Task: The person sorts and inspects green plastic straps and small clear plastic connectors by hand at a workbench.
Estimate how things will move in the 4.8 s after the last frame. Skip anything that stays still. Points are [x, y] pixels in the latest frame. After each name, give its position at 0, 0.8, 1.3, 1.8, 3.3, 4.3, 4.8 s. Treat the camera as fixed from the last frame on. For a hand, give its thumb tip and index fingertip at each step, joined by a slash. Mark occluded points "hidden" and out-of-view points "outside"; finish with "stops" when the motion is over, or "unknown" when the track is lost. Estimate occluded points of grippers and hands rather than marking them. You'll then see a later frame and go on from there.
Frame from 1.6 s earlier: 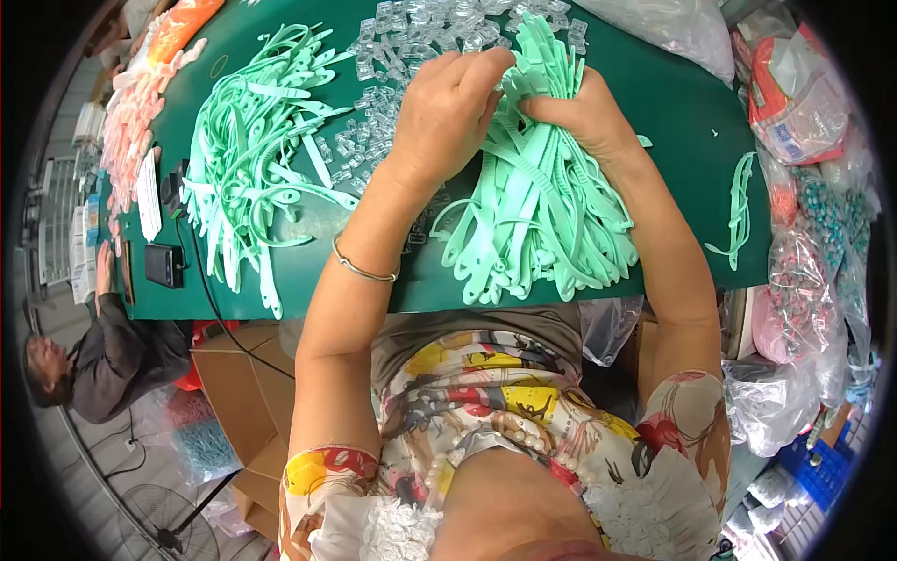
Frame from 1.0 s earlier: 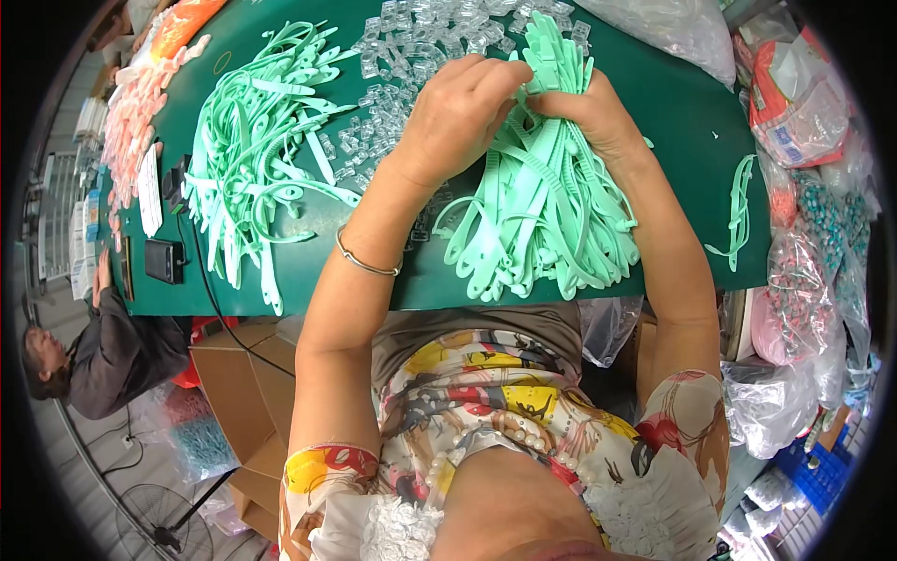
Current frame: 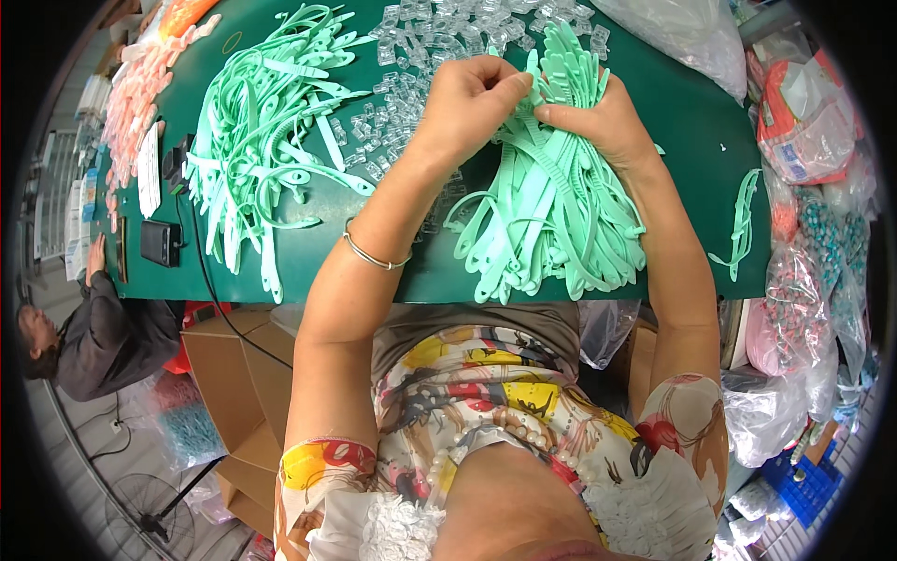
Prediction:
small clear plastic connector: hidden [461, 58] [508, 81] [524, 87] hidden hidden hidden
left hand: [533, 84]/[522, 101] [461, 63]/[455, 55] [506, 78]/[498, 88] [521, 81]/[522, 85] [520, 83]/[512, 97] [440, 86]/[439, 70] [452, 84]/[449, 68]
right hand: [541, 113]/[541, 79] [559, 96]/[559, 81] [544, 102]/[550, 76] [537, 108]/[539, 77] [550, 110]/[551, 84] [556, 96]/[563, 65] [551, 100]/[557, 69]

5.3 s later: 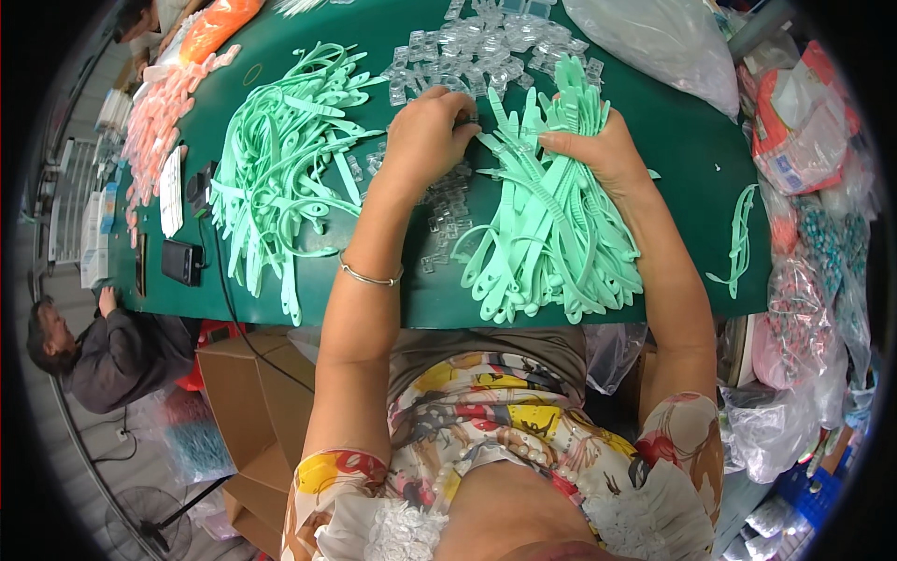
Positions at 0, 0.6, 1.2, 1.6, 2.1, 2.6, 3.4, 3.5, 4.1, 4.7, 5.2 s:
small clear plastic connector: [472, 122] [522, 122] [528, 127] [529, 137] [521, 129] hidden hidden hidden hidden hidden hidden
small clear plastic connector: hidden hidden hidden hidden hidden hidden hidden hidden [465, 113] [502, 109] [515, 120]
left hand: [469, 132]/[469, 110] [515, 134]/[522, 109] [524, 130]/[516, 135] [522, 133]/[508, 147] [513, 118]/[508, 136] [506, 116]/[498, 125] [458, 109]/[462, 94] [460, 115]/[463, 100] [462, 119]/[462, 108] [493, 101]/[501, 108] [507, 111]/[514, 118]

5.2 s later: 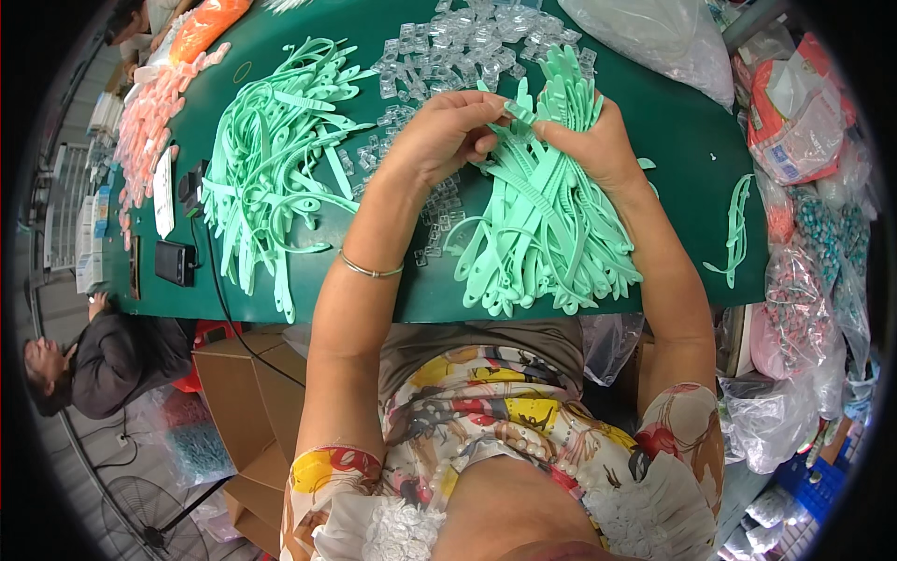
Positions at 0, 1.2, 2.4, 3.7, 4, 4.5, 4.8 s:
small clear plastic connector: hidden hidden [436, 99] [479, 102] [498, 93] [514, 106] [518, 105]
left hand: [501, 101]/[508, 107] [509, 108]/[507, 123] [437, 107]/[431, 88] [475, 111]/[474, 99] [494, 101]/[484, 84] [509, 108]/[506, 84] [510, 112]/[516, 87]

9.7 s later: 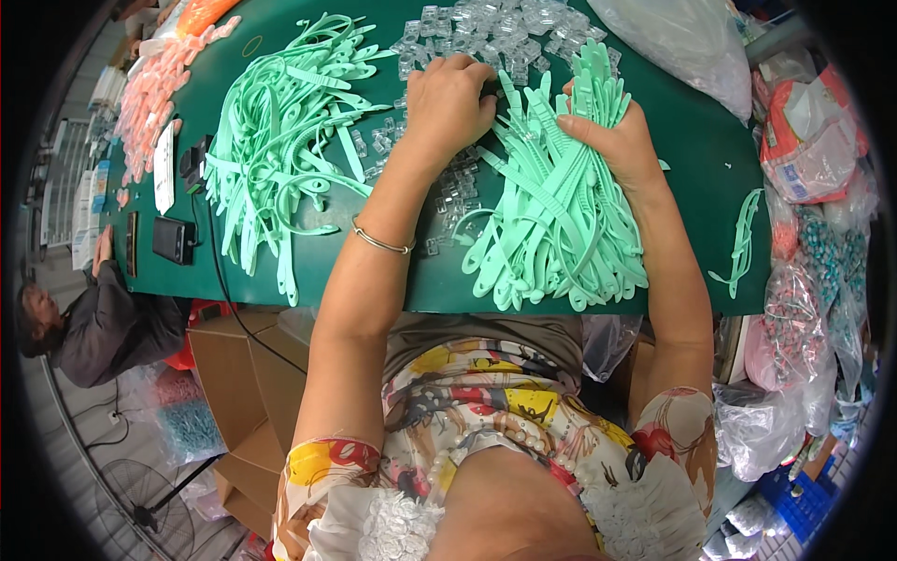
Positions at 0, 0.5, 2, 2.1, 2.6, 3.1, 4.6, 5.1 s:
small clear plastic connector: hidden [503, 89] [545, 112] [545, 114] hidden hidden hidden hidden
small clear plastic connector: hidden hidden hidden hidden hidden hidden [470, 103] [508, 90]
left hand: [490, 95]/[491, 81] [500, 94]/[499, 80] [537, 110]/[532, 98] [540, 114]/[534, 101] [542, 116]/[527, 117] [531, 98]/[524, 114] [457, 105]/[453, 95] [503, 93]/[494, 93]

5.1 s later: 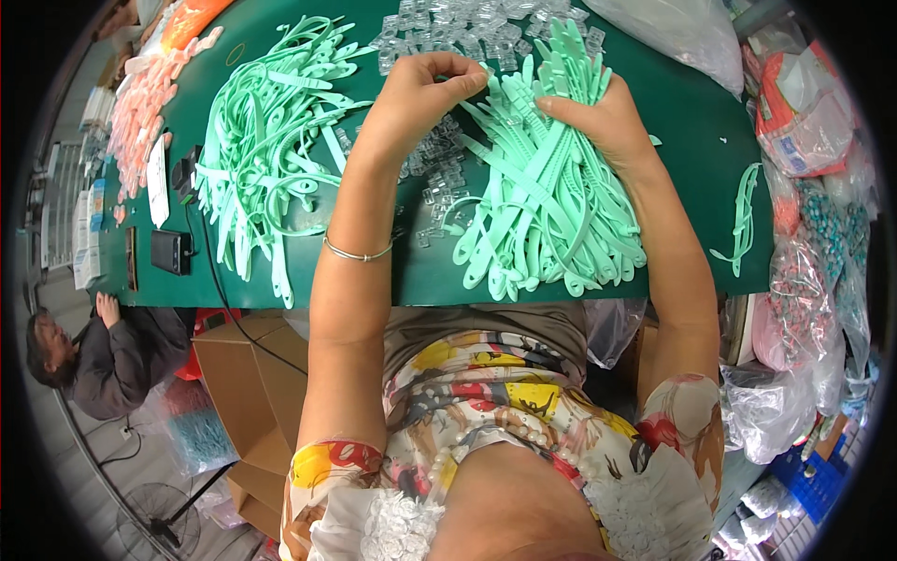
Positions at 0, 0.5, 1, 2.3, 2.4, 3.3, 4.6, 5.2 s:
small clear plastic connector: [489, 76] [522, 91] [520, 95] hidden hidden hidden hidden hidden
small clear plastic connector: hidden hidden hidden hidden hidden [482, 70] [525, 72] [531, 86]
left hand: [484, 79]/[476, 80] [522, 91]/[519, 94] [516, 93]/[515, 96] [516, 74]/[510, 88] [514, 73]/[509, 87] [474, 78]/[469, 65] [519, 72]/[521, 75] [527, 81]/[518, 103]

